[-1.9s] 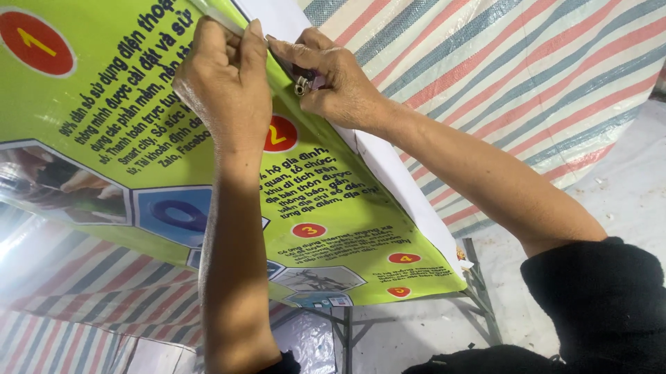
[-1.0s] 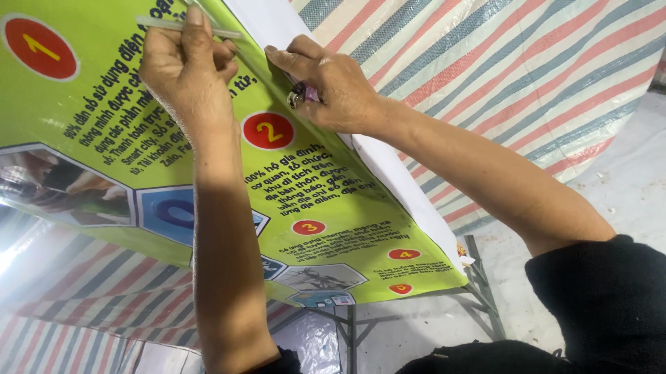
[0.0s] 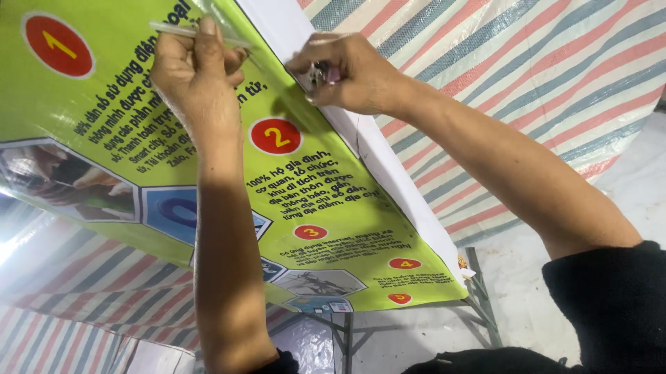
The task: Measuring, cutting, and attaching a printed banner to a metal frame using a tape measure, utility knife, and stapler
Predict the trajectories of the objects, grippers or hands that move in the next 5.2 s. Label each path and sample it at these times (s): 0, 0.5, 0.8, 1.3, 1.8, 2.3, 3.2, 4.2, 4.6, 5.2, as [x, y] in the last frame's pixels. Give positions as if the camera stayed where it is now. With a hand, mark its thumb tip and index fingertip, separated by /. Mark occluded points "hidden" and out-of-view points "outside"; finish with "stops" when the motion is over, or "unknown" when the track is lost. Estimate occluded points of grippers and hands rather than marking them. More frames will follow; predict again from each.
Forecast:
translucent hot glue stick: [200, 36] [194, 23] [179, 5] outside outside outside [228, 35] [235, 38] [236, 37] outside
purple lighter: [325, 75] [318, 81] [283, 4] outside outside [300, 4] [318, 85] [316, 86] [316, 83] [292, 31]
left hand: [209, 23]/[213, 38] [204, 14]/[208, 21] outside/[195, 5] outside outside outside [243, 31]/[250, 34] [246, 33]/[254, 34] [246, 33]/[256, 35] outside
right hand: [311, 100]/[285, 65] [299, 94]/[280, 62] [262, 25]/[265, 3] [255, 5]/outside [255, 10]/outside outside/[277, 19] [303, 42]/[305, 86] [310, 47]/[303, 89] [308, 45]/[305, 78] [254, 54]/[267, 27]

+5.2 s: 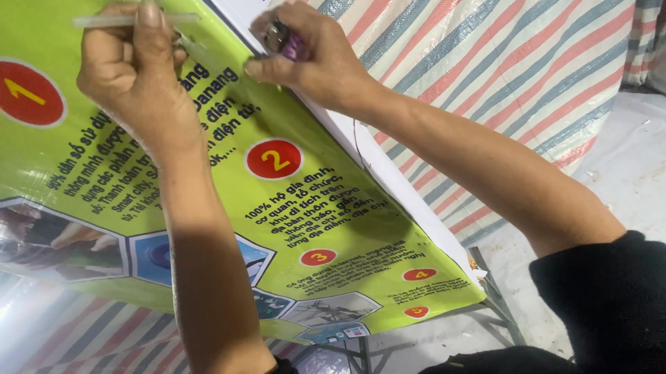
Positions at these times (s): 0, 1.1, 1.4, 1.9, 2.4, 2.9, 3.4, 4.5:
translucent hot glue stick: [135, 20] outside outside outside outside [181, 9] hidden hidden
purple lighter: [285, 43] [265, 25] [265, 34] [264, 26] [264, 28] [259, 35] [259, 37] [252, 51]
left hand: [150, 9]/[155, 16] outside outside/[174, 5] outside/[158, 26] outside/[182, 28] outside/[189, 26] outside/[183, 40] unknown
right hand: [247, 70]/[257, 43] [255, 51]/outside [271, 72]/outside [261, 75]/[210, 2] [263, 74]/[205, 11] [238, 79]/[214, 17] [244, 76]/[210, 30] [232, 74]/[256, 71]

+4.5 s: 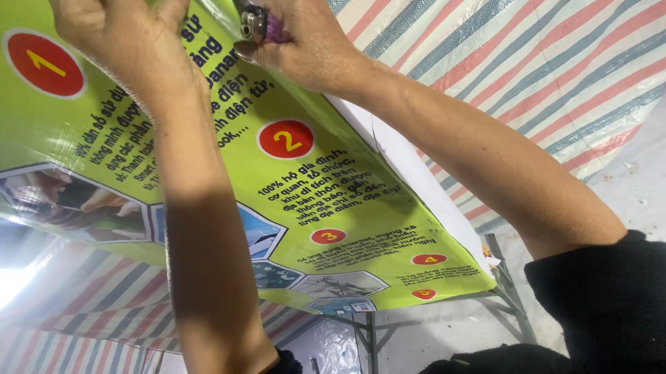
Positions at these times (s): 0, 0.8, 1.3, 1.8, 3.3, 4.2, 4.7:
translucent hot glue stick: hidden hidden hidden [223, 84] [340, 362] [355, 252] [358, 181]
purple lighter: [263, 26] [270, 33] [283, 25] [283, 48] [415, 150] [419, 138] [422, 162]
right hand: [242, 51]/[267, 48] [250, 53]/[256, 27] [259, 57]/[265, 39] [274, 67]/[253, 21] [387, 157]/[391, 161] [390, 154]/[393, 153] [402, 163]/[400, 146]

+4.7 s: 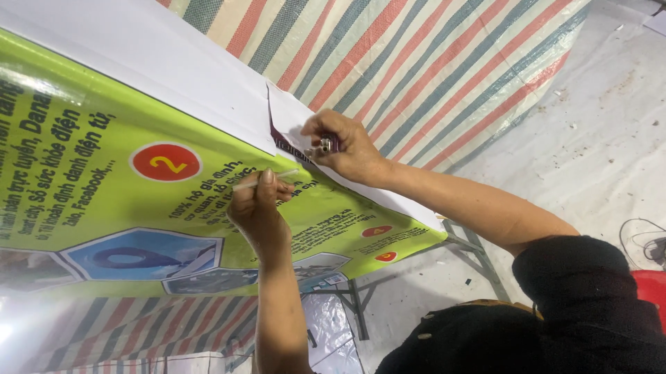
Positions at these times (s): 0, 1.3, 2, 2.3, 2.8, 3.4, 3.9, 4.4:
translucent hot glue stick: [264, 180] [304, 200] [312, 202] [314, 201] [315, 200] [301, 200] [247, 180] [255, 166]
purple lighter: [328, 145] [367, 190] [365, 202] [363, 203] [360, 205] [357, 191] [317, 160] [317, 149]
left hand: [266, 174]/[277, 182] [303, 197]/[309, 196] [310, 198]/[317, 198] [311, 197]/[321, 198] [313, 197]/[322, 197] [301, 198]/[306, 193] [253, 174]/[252, 170] [261, 160]/[260, 160]
right hand: [309, 150]/[301, 134] [355, 163]/[345, 188] [352, 185]/[346, 193] [345, 192]/[347, 204] [346, 189]/[344, 204] [339, 173]/[341, 188] [287, 167]/[285, 142] [294, 152]/[287, 137]

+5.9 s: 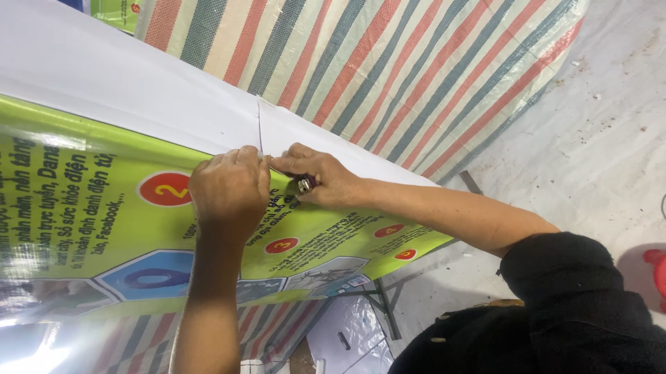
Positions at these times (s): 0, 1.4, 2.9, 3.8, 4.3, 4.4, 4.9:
translucent hot glue stick: [261, 162] [255, 184] [268, 178] [312, 216] [293, 245] [283, 233] [263, 160]
purple lighter: [305, 184] [301, 200] [307, 174] [302, 183] [321, 199] [321, 204] [327, 198]
left hand: [262, 162]/[254, 169] [257, 186]/[255, 195] [274, 191]/[274, 187] [313, 230]/[315, 227] [303, 260]/[294, 254] [283, 246]/[279, 245] [275, 176]/[277, 168]
right hand: [290, 185]/[265, 160] [298, 194]/[266, 165] [295, 186]/[261, 158] [286, 180]/[253, 169] [304, 209]/[281, 174] [300, 212]/[283, 176] [308, 208]/[282, 173]

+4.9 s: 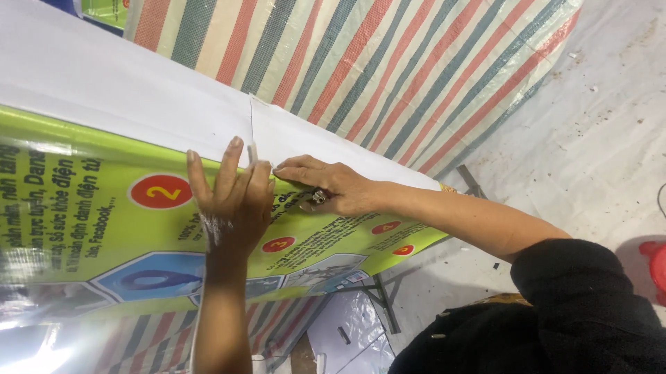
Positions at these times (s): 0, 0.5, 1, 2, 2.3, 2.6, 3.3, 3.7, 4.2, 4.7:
translucent hot glue stick: [254, 158] [224, 185] [252, 214] [328, 298] [337, 301] [337, 289] [306, 230] [307, 239] [329, 229] [337, 230]
purple lighter: [319, 195] [316, 198] [309, 190] [344, 182] [329, 174] [332, 168] [345, 177] [383, 195] [392, 207] [389, 218]
left hand: [267, 174]/[267, 166] [244, 221]/[240, 188] [275, 243]/[266, 221] [334, 311]/[329, 299] [341, 307]/[339, 293] [342, 300]/[342, 288] [309, 233]/[313, 228] [307, 238]/[314, 239] [323, 232]/[326, 227] [331, 231]/[331, 228]
right hand: [301, 206]/[273, 171] [299, 203]/[270, 167] [299, 203]/[262, 166] [321, 188]/[315, 168] [306, 183]/[305, 174] [310, 177]/[306, 173] [327, 189]/[316, 173] [362, 213]/[366, 204] [378, 189]/[376, 203] [376, 205]/[371, 215]

